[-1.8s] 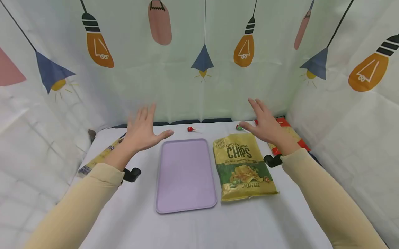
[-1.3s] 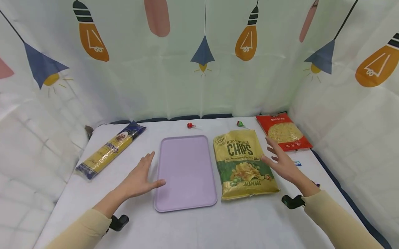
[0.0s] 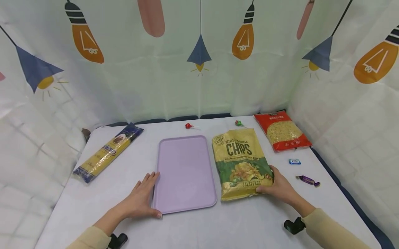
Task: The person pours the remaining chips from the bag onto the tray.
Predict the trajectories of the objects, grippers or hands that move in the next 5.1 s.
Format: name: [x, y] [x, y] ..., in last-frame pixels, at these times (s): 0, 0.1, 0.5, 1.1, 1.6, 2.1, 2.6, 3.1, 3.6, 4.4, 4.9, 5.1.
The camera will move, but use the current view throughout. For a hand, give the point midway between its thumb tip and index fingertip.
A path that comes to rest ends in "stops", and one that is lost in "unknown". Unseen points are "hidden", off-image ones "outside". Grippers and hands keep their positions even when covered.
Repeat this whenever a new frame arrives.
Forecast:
yellow and green chip bag: [242, 164] [242, 163] [241, 163] [240, 164] [241, 163] [241, 163] [241, 161] [243, 158] [249, 153] [242, 148] [225, 150] [222, 152]
right hand: [258, 178] [257, 178] [258, 175] [259, 174] [254, 172] [249, 173] [250, 171] [256, 170] [265, 165] [264, 153] [246, 151] [241, 150]

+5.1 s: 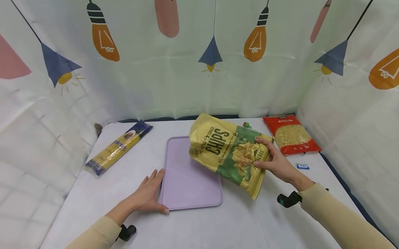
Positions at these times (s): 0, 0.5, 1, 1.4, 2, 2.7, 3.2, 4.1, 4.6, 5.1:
yellow and green chip bag: [230, 152] [227, 153] [223, 152] [220, 150] [217, 147] [213, 140] [212, 139] [210, 146] [212, 150] [214, 155]
right hand: [250, 152] [246, 150] [242, 148] [238, 146] [232, 141] [226, 137] [224, 137] [223, 141] [225, 147] [226, 151]

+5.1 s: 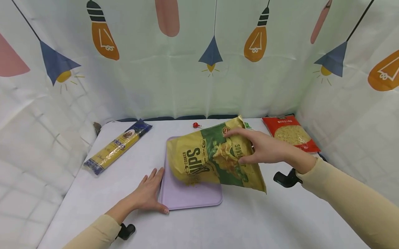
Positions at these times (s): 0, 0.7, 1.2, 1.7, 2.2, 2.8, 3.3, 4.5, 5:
yellow and green chip bag: [214, 155] [214, 154] [216, 148] [216, 139] [215, 140] [215, 137] [216, 133] [212, 136] [212, 147]
right hand: [226, 151] [227, 149] [228, 143] [227, 136] [227, 137] [226, 132] [227, 128] [223, 132] [226, 141]

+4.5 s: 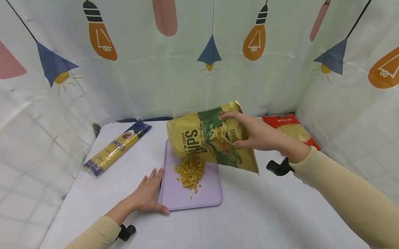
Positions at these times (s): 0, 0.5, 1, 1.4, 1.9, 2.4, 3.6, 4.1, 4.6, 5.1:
yellow and green chip bag: [211, 136] [211, 147] [211, 154] [213, 158] [213, 155] [213, 149] [215, 140] [213, 135] [209, 130] [207, 125]
right hand: [222, 132] [225, 141] [226, 147] [227, 150] [227, 149] [228, 145] [228, 134] [223, 129] [218, 123] [215, 119]

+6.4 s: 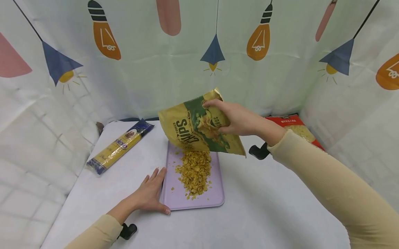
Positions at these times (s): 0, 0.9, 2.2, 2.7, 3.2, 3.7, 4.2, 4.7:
yellow and green chip bag: [199, 125] [206, 136] [211, 150] [211, 153] [211, 140] [208, 132] [206, 124] [203, 121]
right hand: [205, 118] [214, 129] [219, 143] [218, 144] [220, 132] [215, 123] [212, 116] [207, 110]

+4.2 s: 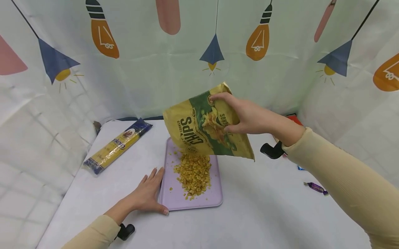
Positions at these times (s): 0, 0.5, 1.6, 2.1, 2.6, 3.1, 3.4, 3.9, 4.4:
yellow and green chip bag: [206, 124] [203, 120] [197, 121] [205, 126] [206, 127] [208, 127] [208, 124] [205, 118] [194, 119]
right hand: [212, 116] [207, 110] [199, 115] [205, 111] [205, 112] [206, 110] [206, 108] [205, 104] [194, 106]

